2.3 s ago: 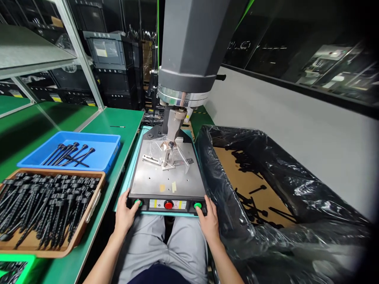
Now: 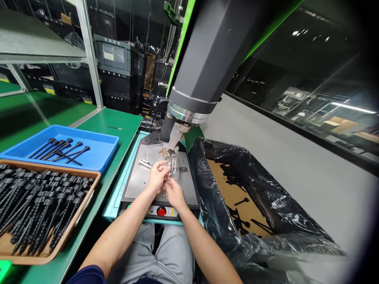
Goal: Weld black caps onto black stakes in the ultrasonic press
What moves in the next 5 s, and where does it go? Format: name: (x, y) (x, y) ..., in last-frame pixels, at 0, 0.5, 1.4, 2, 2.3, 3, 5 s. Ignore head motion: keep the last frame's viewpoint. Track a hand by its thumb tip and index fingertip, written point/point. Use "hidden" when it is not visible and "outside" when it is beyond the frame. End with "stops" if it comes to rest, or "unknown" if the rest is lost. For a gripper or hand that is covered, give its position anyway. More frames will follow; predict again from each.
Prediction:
black stake with cap: (169, 155) (171, 153) (183, 187) (183, 200) (176, 199) hidden hidden
left hand: (171, 167)/(166, 162) (173, 162)/(169, 158) (156, 177)/(154, 176) (176, 200)/(175, 199) (173, 202)/(175, 200) (27, 223)/(29, 214) outside
right hand: (166, 182)/(164, 176) (170, 153)/(170, 150) (177, 191)/(180, 181) (175, 198)/(179, 191) (174, 198)/(176, 187) (156, 209)/(157, 195) unknown

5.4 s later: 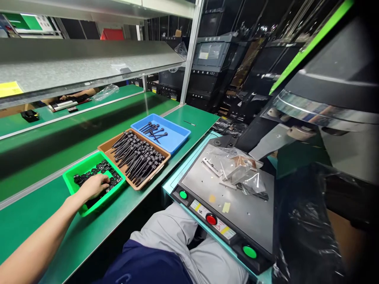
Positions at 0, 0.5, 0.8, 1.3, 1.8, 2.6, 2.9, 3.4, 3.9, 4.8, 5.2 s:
black stake: hidden hidden hidden (252, 225) (234, 213) (226, 214) (228, 220) (226, 211) (222, 183) (244, 163) (243, 163)
round black cap: hidden hidden (117, 163) (226, 178) (232, 193) (227, 198) (228, 209) (227, 196) (232, 174) (250, 160) (248, 159)
clear plastic film: (238, 170) (238, 170) (238, 170) (238, 170) (238, 170) (238, 170) (238, 170) (240, 166) (240, 163) stops
left hand: (109, 185)/(109, 184) (100, 188)/(102, 186) (117, 166)/(118, 164) (224, 185)/(226, 177) (230, 196)/(233, 190) (226, 202)/(231, 198) (228, 214)/(235, 211) (235, 167)/(230, 164) (242, 167)/(236, 162) (244, 161)/(237, 153) (243, 161)/(236, 154)

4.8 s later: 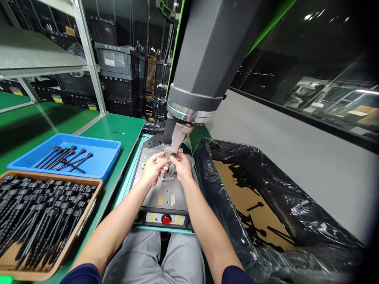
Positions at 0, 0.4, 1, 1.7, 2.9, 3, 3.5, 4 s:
left hand: (169, 160)/(164, 153) (168, 160)/(163, 155) (167, 164)/(162, 157) (166, 168)/(161, 159) (134, 214)/(126, 200) (133, 214)/(126, 200) (130, 211)/(126, 201) (155, 186)/(153, 179)
right hand: (171, 157)/(173, 152) (172, 156)/(173, 152) (174, 173)/(178, 160) (180, 171)/(179, 173) (197, 220)/(206, 208) (197, 220)/(205, 209) (198, 221)/(206, 210) (202, 218)/(206, 209)

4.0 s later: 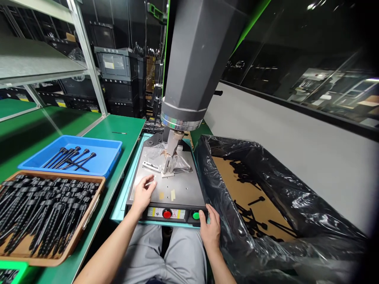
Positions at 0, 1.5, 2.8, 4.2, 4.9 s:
black stake: (168, 162) (173, 162) (171, 191) hidden hidden
round black cap: hidden (175, 159) (170, 183) hidden hidden
left hand: (155, 181)/(153, 176) (169, 162)/(164, 160) (171, 203)/(171, 201) outside outside
right hand: (202, 211)/(205, 203) (175, 162)/(176, 158) (168, 196)/(170, 185) unknown

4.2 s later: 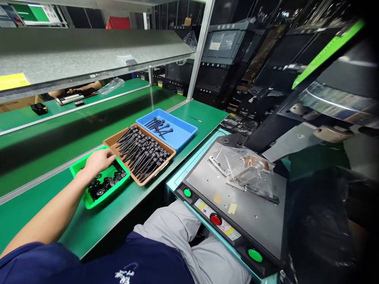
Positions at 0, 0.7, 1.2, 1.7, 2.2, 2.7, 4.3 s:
black stake: hidden hidden hidden (251, 234) (220, 213) (223, 215) hidden
round black cap: hidden hidden (164, 172) (221, 195) (226, 206) (228, 205) hidden
clear plastic film: (249, 171) (249, 171) (249, 171) (249, 171) (249, 171) (249, 171) (258, 172)
left hand: (117, 157)/(114, 158) (111, 175)/(109, 173) (166, 177)/(167, 169) (220, 195)/(218, 192) (223, 205)/(222, 199) (224, 208)/(227, 201) (258, 169)/(241, 148)

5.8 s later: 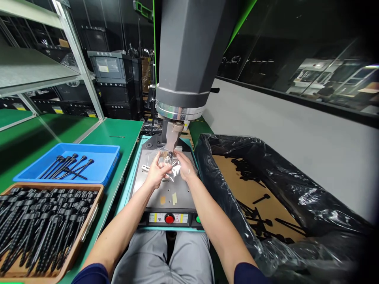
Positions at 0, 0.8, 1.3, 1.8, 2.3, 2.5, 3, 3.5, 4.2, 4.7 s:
black stake: (169, 159) (168, 163) (168, 163) (168, 163) (168, 163) (168, 163) (168, 163) (168, 163) (170, 158) (174, 182)
round black cap: (171, 155) (171, 155) (171, 155) (171, 155) hidden hidden hidden hidden (171, 155) (178, 174)
left hand: (173, 165)/(159, 153) (164, 167)/(157, 160) (137, 186)/(135, 182) (137, 216)/(130, 202) (137, 216)/(130, 203) (137, 216)/(130, 203) (139, 208)/(135, 200) (178, 182)/(177, 170) (177, 175)/(177, 165) (164, 172)/(162, 167)
right hand: (177, 154)/(175, 150) (177, 177)/(177, 171) (196, 204)/(196, 198) (199, 220)/(210, 208) (201, 219)/(209, 208) (200, 219)/(209, 208) (202, 218)/(208, 208) (187, 202)/(185, 197) (169, 156)/(170, 151) (173, 174)/(176, 171)

